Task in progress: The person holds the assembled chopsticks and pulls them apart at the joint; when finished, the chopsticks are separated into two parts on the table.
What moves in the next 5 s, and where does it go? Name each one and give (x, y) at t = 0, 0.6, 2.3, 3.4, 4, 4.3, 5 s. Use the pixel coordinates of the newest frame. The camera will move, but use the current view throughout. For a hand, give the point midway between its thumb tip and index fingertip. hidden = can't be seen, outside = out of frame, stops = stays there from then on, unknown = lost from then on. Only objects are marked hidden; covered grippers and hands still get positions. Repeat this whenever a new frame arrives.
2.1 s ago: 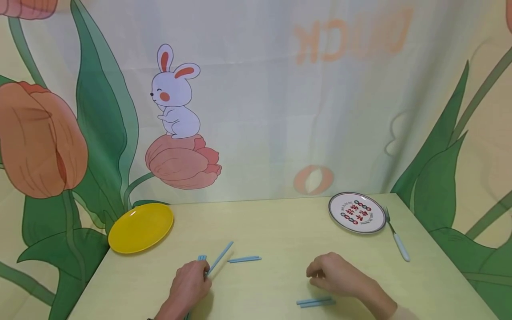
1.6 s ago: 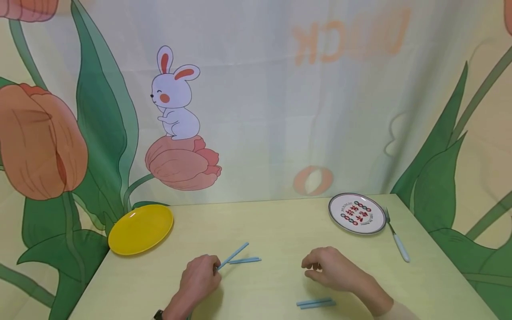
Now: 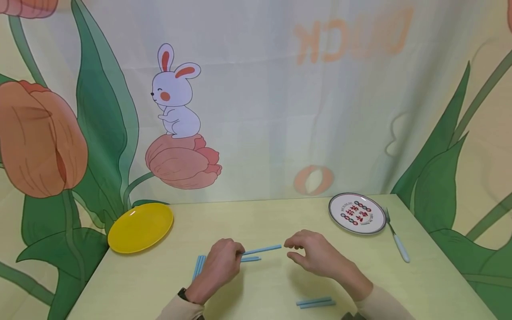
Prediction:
blue chopstick handle half: (265, 249) (273, 253) (302, 240) (300, 256) (302, 265) (305, 269) (308, 278)
blue chopstick pointed half: (245, 253) (251, 255) (221, 246) (231, 246) (237, 248) (239, 249) (243, 252)
left hand: (243, 245) (249, 247) (225, 240) (235, 240) (240, 241) (241, 242) (246, 244)
right hand: (284, 244) (275, 245) (301, 235) (298, 250) (300, 257) (301, 261) (305, 269)

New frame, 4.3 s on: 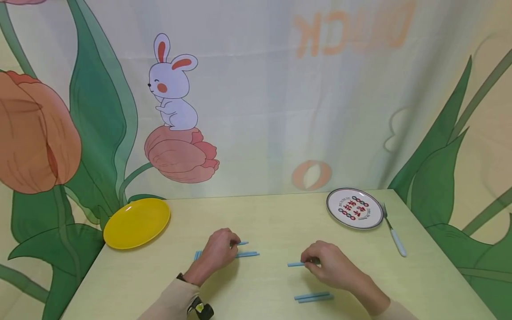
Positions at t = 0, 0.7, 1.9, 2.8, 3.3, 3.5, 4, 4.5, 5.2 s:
blue chopstick handle half: (303, 264) (307, 273) (309, 280) (309, 284) (310, 287) stops
left hand: (239, 238) (244, 240) (244, 244) (244, 244) (244, 244) (244, 242) (240, 242) (238, 247) (228, 259)
right hand: (300, 256) (304, 264) (304, 271) (305, 274) (306, 276) stops

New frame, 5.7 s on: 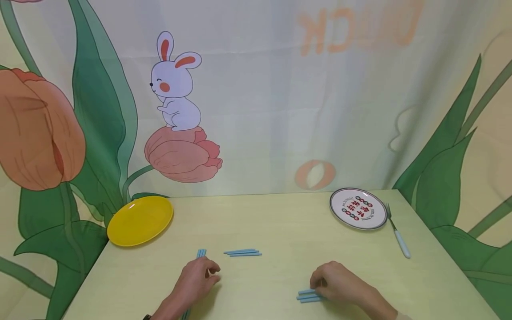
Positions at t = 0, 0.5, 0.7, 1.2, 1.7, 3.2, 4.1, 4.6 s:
blue chopstick handle half: (205, 253) (205, 253) (205, 253) (205, 253) (205, 253) (201, 264) stops
left hand: (224, 266) (217, 270) (215, 272) (210, 274) (206, 275) (198, 277) (196, 278) (196, 274)

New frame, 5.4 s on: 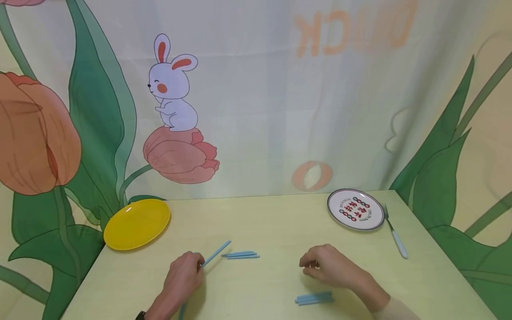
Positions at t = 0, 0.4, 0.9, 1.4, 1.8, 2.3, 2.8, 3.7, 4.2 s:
blue chopstick handle half: (218, 252) (232, 247) (245, 245) (258, 244) (267, 244) (271, 247) (278, 245) (292, 247) (294, 249)
blue chopstick pointed half: (201, 267) (214, 257) (226, 251) (238, 247) (246, 247) (251, 248) (247, 247) (236, 245) (238, 244)
left hand: (207, 258) (218, 250) (228, 243) (240, 240) (247, 240) (253, 241) (247, 239) (239, 238) (241, 237)
right hand: (299, 260) (292, 252) (281, 245) (271, 241) (268, 241) (267, 242) (277, 237) (288, 239) (289, 242)

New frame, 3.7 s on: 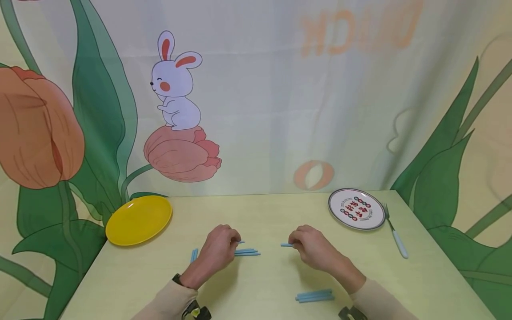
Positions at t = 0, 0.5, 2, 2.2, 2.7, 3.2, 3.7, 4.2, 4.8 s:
blue chopstick handle half: (293, 245) (295, 247) (301, 268) (302, 269) (303, 274) (304, 276) (304, 277) (306, 280) (307, 285)
right hand: (289, 238) (290, 240) (297, 259) (297, 261) (298, 264) (299, 266) (300, 267) (301, 269) (303, 273)

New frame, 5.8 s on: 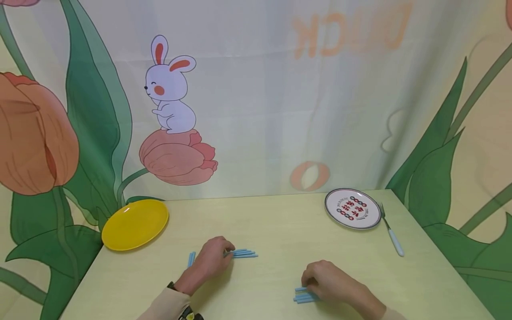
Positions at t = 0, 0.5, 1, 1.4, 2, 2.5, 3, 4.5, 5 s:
assembled blue chopstick: (193, 260) (193, 260) (193, 260) (193, 260) (193, 260) (193, 260) (193, 260) (191, 278) (191, 277)
left hand: (235, 245) (229, 255) (221, 265) (214, 275) (207, 277) (204, 279) (200, 277) (191, 283) (192, 278)

